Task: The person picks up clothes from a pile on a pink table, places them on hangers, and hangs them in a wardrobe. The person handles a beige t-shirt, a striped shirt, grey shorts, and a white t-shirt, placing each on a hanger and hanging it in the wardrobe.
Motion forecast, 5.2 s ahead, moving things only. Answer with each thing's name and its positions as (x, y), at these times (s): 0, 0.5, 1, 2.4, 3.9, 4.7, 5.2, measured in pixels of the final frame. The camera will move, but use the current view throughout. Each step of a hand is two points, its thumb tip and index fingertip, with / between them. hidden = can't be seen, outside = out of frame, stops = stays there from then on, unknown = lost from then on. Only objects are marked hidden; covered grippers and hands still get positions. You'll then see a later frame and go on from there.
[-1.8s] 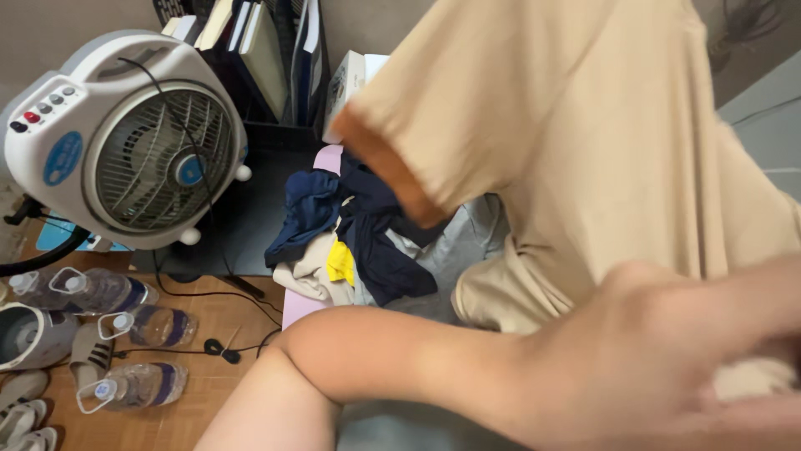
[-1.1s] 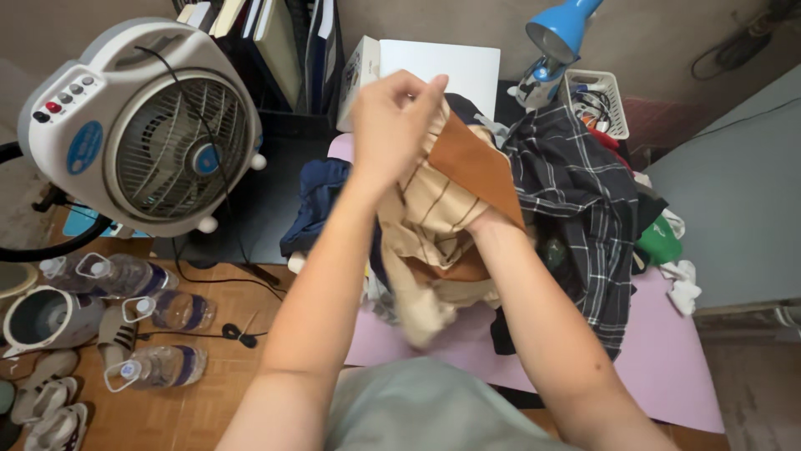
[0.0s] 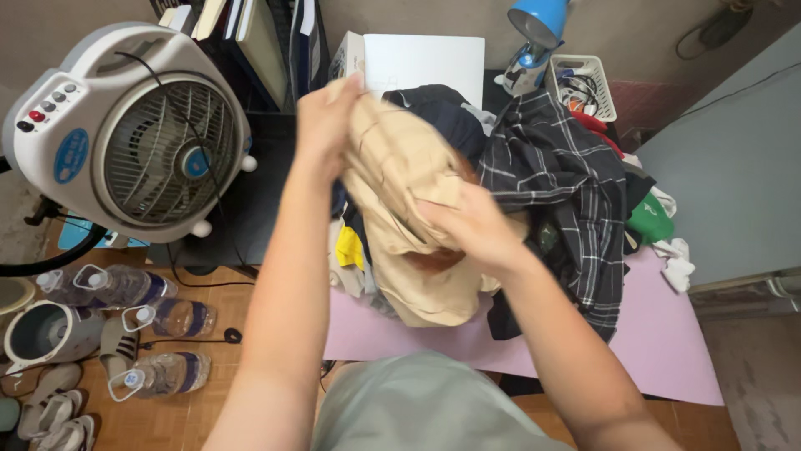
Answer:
beige striped polo shirt with brown collar: (413, 207) (439, 206) (465, 198) (440, 174) (412, 212) (404, 208) (467, 102)
left hand: (356, 82)/(366, 89) (455, 175)/(453, 177) (392, 255)/(411, 241) (361, 178)/(395, 146) (357, 151)/(385, 131) (329, 141)/(344, 132) (272, 126)/(278, 21)
right hand: (413, 227)/(399, 189) (458, 108)/(468, 46) (594, 100)/(616, 84) (414, 118)/(396, 108) (436, 281)/(397, 265) (424, 185)/(409, 168) unknown

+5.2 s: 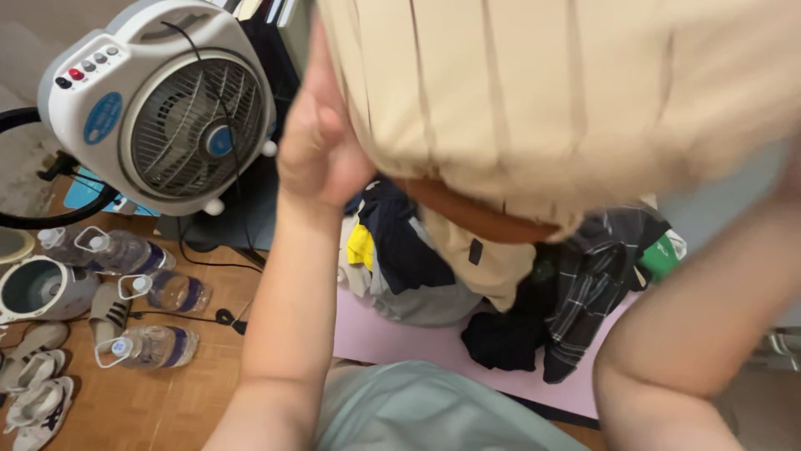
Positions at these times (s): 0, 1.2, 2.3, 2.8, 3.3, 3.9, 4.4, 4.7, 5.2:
beige striped polo shirt with brown collar: (526, 119) (447, 195) (443, 210) (433, 209) (452, 197) (511, 194) (446, 201) (465, 216) (493, 233)
left hand: (332, 115)/(350, 12) (532, 219)/(535, 171) (546, 283)/(527, 286) (543, 301)/(517, 308) (335, 90)/(351, 92) (252, 38)/(262, 27) (271, 68)/(253, 56) (407, 111)/(362, 48) (465, 121)/(450, 66)

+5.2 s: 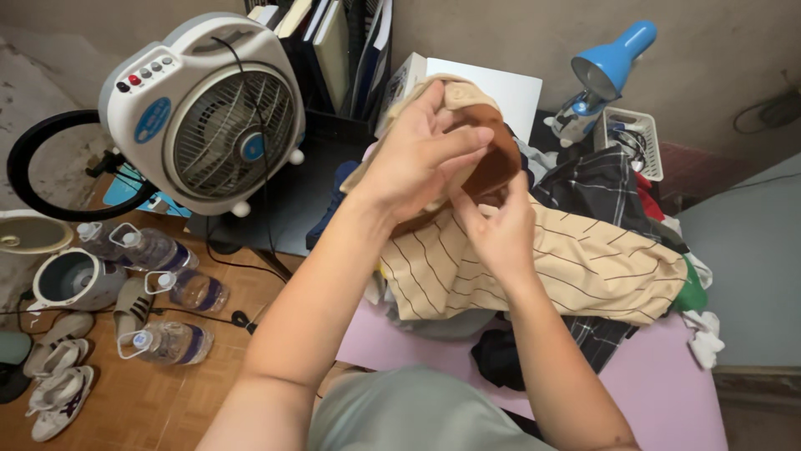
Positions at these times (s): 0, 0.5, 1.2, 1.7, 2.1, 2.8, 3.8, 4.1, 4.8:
beige striped polo shirt with brown collar: (507, 244) (502, 243) (494, 243) (504, 249) (518, 243) (490, 230) (499, 239) (500, 243) (504, 246)
left hand: (484, 135)/(472, 84) (430, 140)/(397, 89) (433, 160)/(425, 141) (481, 200)/(503, 178) (479, 142)/(492, 124) (438, 108)/(440, 98) (454, 100)/(438, 101) (470, 122)/(456, 112) (454, 155)/(434, 150)
right hand: (456, 191)/(482, 172) (495, 183)/(476, 182) (520, 181)/(497, 194) (521, 183)/(509, 182) (460, 246)/(493, 225) (501, 237)/(494, 230) (546, 226)/(550, 200) (527, 238)/(533, 231) (547, 219)/(570, 214)

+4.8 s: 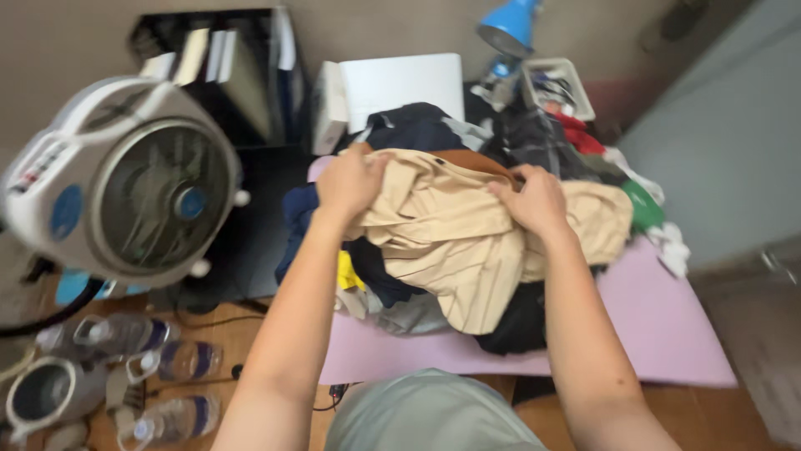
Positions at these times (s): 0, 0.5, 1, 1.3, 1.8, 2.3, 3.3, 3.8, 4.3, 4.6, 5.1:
beige striped polo shirt with brown collar: (463, 225) (467, 218) (606, 329) stops
white wire hanger: hidden hidden hidden hidden outside outside outside outside outside outside (630, 332)
left hand: (387, 155)/(367, 154) (591, 258)/(607, 238) outside outside outside outside outside outside outside (744, 416)/(721, 423) (571, 243)/(570, 244)
right hand: (494, 187)/(515, 176) (650, 445)/(645, 441) outside outside outside outside outside outside outside outside (698, 354)/(677, 345)

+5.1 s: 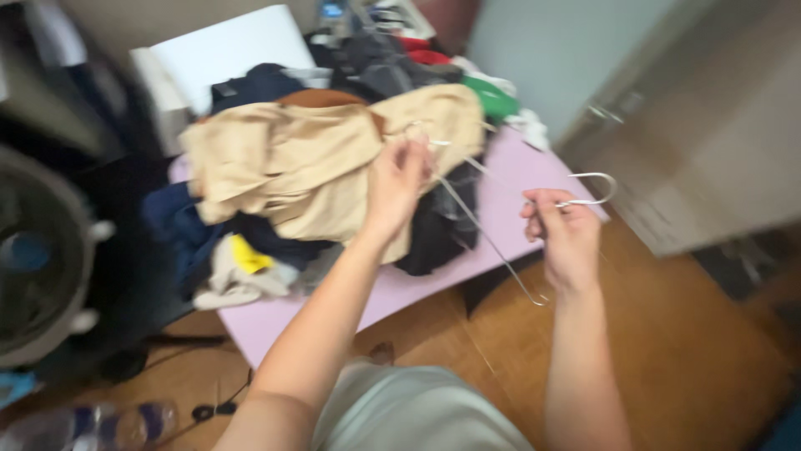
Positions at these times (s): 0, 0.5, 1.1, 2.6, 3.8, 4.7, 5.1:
beige striped polo shirt with brown collar: (325, 169) (352, 163) (349, 171) (398, 145) (369, 132) (323, 135) (323, 144)
white wire hanger: (491, 200) (434, 62) (347, 75) (393, 77) (340, 45) (332, 29) (317, 50)
left hand: (418, 142)/(421, 145) (234, 134)/(200, 109) (249, 44)/(246, 52) (309, 85)/(293, 66) (218, 61)/(216, 25) (319, 123)/(318, 101) (335, 129)/(320, 113)
right hand: (542, 196)/(528, 196) (486, 92)/(478, 81) (403, 32)/(396, 21) (399, 33)/(388, 24) (434, 43)/(426, 25) (441, 37)/(428, 34) (408, 48)/(404, 57)

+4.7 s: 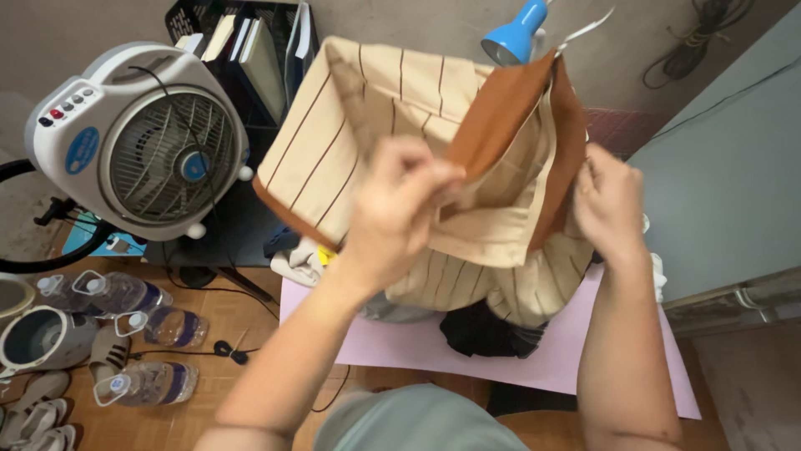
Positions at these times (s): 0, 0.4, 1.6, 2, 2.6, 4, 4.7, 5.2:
beige striped polo shirt with brown collar: (438, 188) (433, 194) (444, 233) stops
white wire hanger: (488, 119) (468, 125) (458, 177) stops
left hand: (436, 190)/(444, 175) (449, 192)/(444, 173) (422, 227)/(428, 220) (439, 242)/(440, 236) (449, 235)/(446, 236) (447, 236)/(447, 240) stops
right hand: (585, 160)/(574, 152) (548, 158)/(541, 163) (466, 233)/(471, 246) (442, 240)/(444, 241) (461, 240)/(456, 242) (456, 246)/(452, 245) (457, 242)/(456, 241) (462, 240)/(457, 239)

